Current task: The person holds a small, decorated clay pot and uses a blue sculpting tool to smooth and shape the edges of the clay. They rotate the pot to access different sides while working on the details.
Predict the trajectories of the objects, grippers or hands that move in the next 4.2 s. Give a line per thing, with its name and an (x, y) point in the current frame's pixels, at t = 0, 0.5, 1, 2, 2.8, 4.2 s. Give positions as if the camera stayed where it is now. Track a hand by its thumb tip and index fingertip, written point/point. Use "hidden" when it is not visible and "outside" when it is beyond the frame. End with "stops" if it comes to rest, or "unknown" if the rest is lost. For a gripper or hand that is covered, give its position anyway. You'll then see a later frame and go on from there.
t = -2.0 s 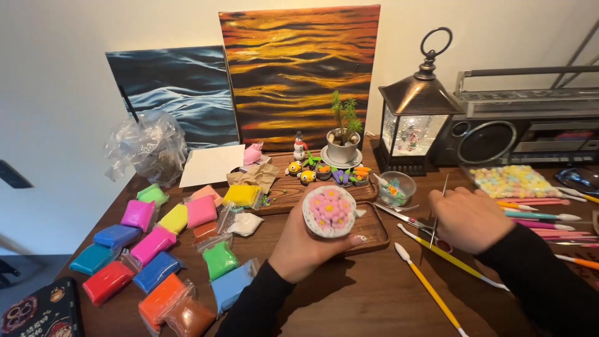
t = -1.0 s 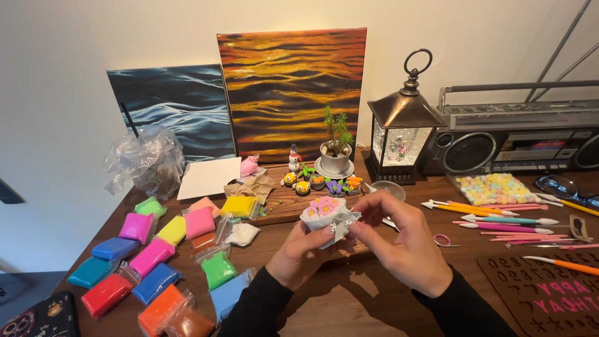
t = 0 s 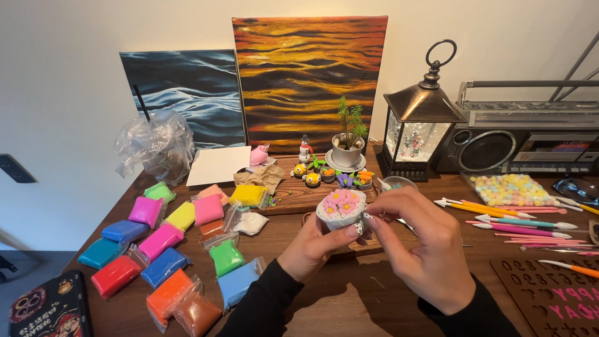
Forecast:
white clay pot with pink flowers: (342, 212) (344, 213) (345, 214) (337, 208) (340, 203) (310, 183)
left hand: (356, 231)/(362, 203) (359, 235)/(363, 202) (361, 239)/(364, 201) (345, 225)/(359, 208) (348, 227)/(353, 200) (312, 203)/(313, 177)
right hand: (372, 217)/(371, 213) (377, 221)/(375, 216) (380, 225)/(374, 215) (426, 227)/(434, 204) (507, 218)/(502, 211) (449, 335)/(467, 330)

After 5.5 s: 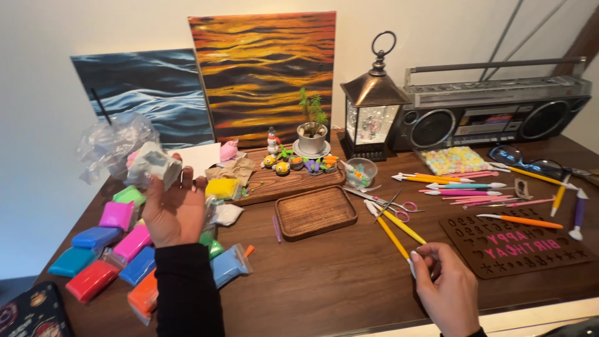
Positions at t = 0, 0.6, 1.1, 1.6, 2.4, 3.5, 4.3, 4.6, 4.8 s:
white clay pot with pink flowers: (153, 167) (159, 166) (177, 161) (219, 162) (251, 171) (272, 184) (273, 185) (274, 186) (278, 185)
teal-handled scissors: hidden hidden hidden hidden (314, 180) (304, 216) (316, 214) (329, 217) (340, 215)
bright yellow clay packet: (222, 188) (213, 186) (214, 182) hidden hidden (259, 173) stops
yellow flat-bladed sculpting tool: (394, 239) (361, 223) stops
left hand: (155, 176)/(162, 162) (160, 177)/(169, 163) (182, 175)/(186, 160) (222, 178)/(229, 159) (244, 180)/(264, 166) (270, 204)/(291, 176) (267, 207)/(285, 169) (271, 206)/(286, 170) (279, 207)/(294, 179)
right hand: (416, 258)/(420, 255) (228, 197)/(220, 188) (226, 191)/(229, 190) (245, 186)/(261, 179) (317, 193)/(317, 193) (296, 232)/(319, 213) (312, 224)/(327, 219) (322, 243)/(339, 217) (336, 233)/(349, 224)

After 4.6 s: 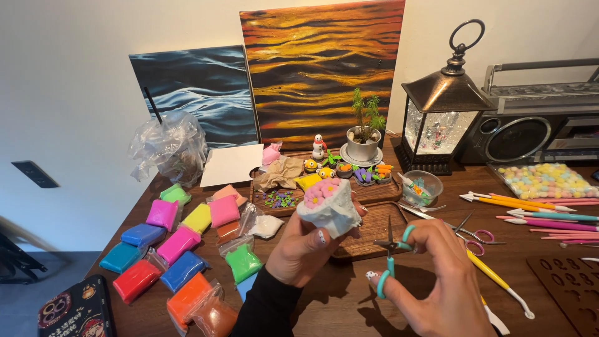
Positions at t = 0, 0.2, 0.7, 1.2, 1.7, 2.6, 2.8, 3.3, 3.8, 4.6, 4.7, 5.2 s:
white clay pot with pink flowers: (329, 206) (334, 206) (343, 204) (357, 212) (359, 210) (349, 202) (347, 203) (341, 212) (346, 220) (345, 205) (347, 207) (353, 211)
teal-handled scissors: (393, 249) (402, 243) (433, 265) (425, 286) (425, 286) (431, 270) (431, 269) (403, 268) (393, 251) (424, 244) (438, 260) (460, 287)
left hand: (328, 234)/(342, 186) (337, 236)/(351, 198) (347, 229)/(353, 194) (364, 236)/(368, 203) (366, 233)/(368, 200) (346, 218)/(361, 202) (344, 219)/(360, 200) (339, 241)/(359, 193) (347, 253)/(367, 207) (348, 226)/(360, 200) (348, 228)/(361, 202) (353, 235)/(365, 204)
right hand: (382, 278)/(407, 250) (396, 264)/(414, 255) (446, 277)/(459, 264) (384, 223)/(387, 225) (385, 220)/(399, 239) (433, 285)/(454, 282) (438, 288)/(454, 282) (388, 287)/(424, 260) (388, 261)/(416, 249) (421, 251)/(437, 254) (434, 268)/(457, 274) (418, 235)/(421, 213)

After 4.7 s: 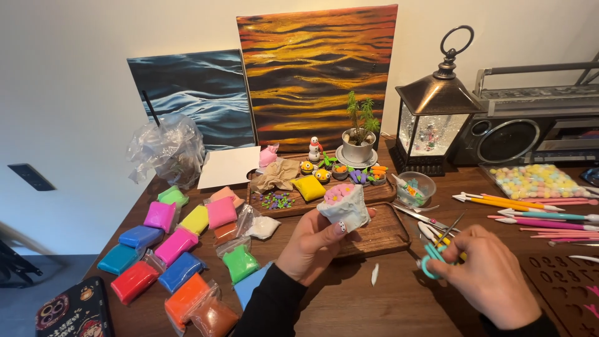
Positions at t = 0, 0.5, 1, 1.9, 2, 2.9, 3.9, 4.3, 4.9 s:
white clay pot with pink flowers: (343, 207) (349, 210) (352, 217) (354, 218) (356, 219) (355, 216) (362, 221) (356, 221) (343, 243)
teal-handled scissors: (431, 256) (449, 282) stops
left hand: (344, 227)/(357, 202) (350, 234)/(361, 204) (356, 243)/(367, 207) (352, 243)/(366, 205) (354, 245)/(370, 209) (351, 240)/(368, 207) (354, 243)/(377, 210) (360, 252)/(375, 209) (331, 273)/(373, 228)
right hand: (429, 266)/(451, 272) (413, 234)/(415, 212) (368, 236)/(353, 197) (396, 223)/(363, 187) (389, 230)/(365, 193) (391, 248)/(417, 192) (388, 241)/(401, 231) (390, 234)/(383, 273) (364, 297)/(400, 223)

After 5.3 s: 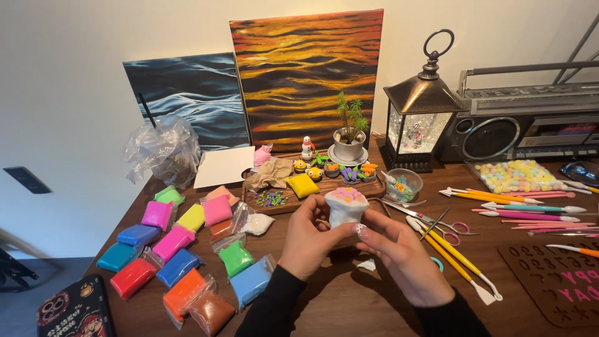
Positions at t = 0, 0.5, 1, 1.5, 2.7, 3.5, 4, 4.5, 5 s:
white clay pot with pink flowers: (346, 207) (352, 209) (369, 209) (348, 215) (347, 228) (343, 223) (345, 217) (359, 220) (343, 222)
left hand: (357, 225)/(339, 209) (351, 231)/(333, 209) (373, 249)/(338, 189) (368, 240)/(347, 186) (376, 262)/(362, 206) (353, 225)/(361, 213) (342, 220)/(353, 222) (355, 230)/(362, 221) (357, 251)/(360, 223)
right hand: (359, 234)/(352, 212) (344, 224)/(338, 211) (357, 221)/(351, 200) (334, 236)/(344, 199) (343, 255)/(337, 219) (340, 237)/(335, 233) (354, 224)/(339, 229) (360, 233)/(340, 218) (354, 256)/(335, 244)

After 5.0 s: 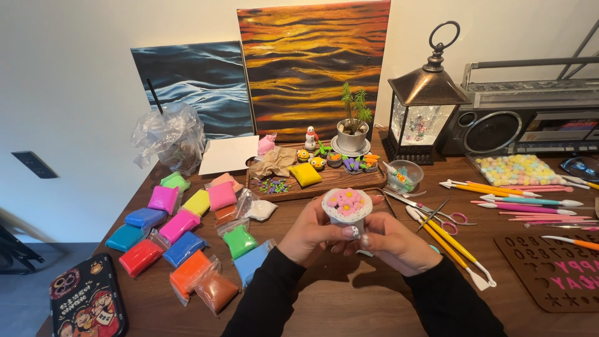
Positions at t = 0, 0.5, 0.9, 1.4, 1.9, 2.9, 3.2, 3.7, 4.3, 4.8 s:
white clay pot with pink flowers: (347, 209) (348, 213) (352, 216) (349, 216) (353, 213) (383, 226) (392, 228) (399, 233) (406, 239) (423, 247)
left hand: (362, 235)/(365, 210) (368, 242)/(361, 207) (364, 232)/(353, 202) (352, 225)/(346, 203) (367, 229)/(345, 201) (351, 224)/(384, 215) (370, 234)/(387, 214) (371, 243)/(386, 218) (407, 269)/(383, 239) (419, 298)/(379, 260)
right hand: (357, 242)/(338, 231) (362, 257)/(353, 236) (348, 252)/(368, 167) (339, 240)/(354, 173) (345, 235)/(359, 169) (378, 245)/(362, 218) (387, 255)/(360, 221) (392, 260)/(362, 229) (411, 263)/(376, 221) (397, 264)/(373, 237)

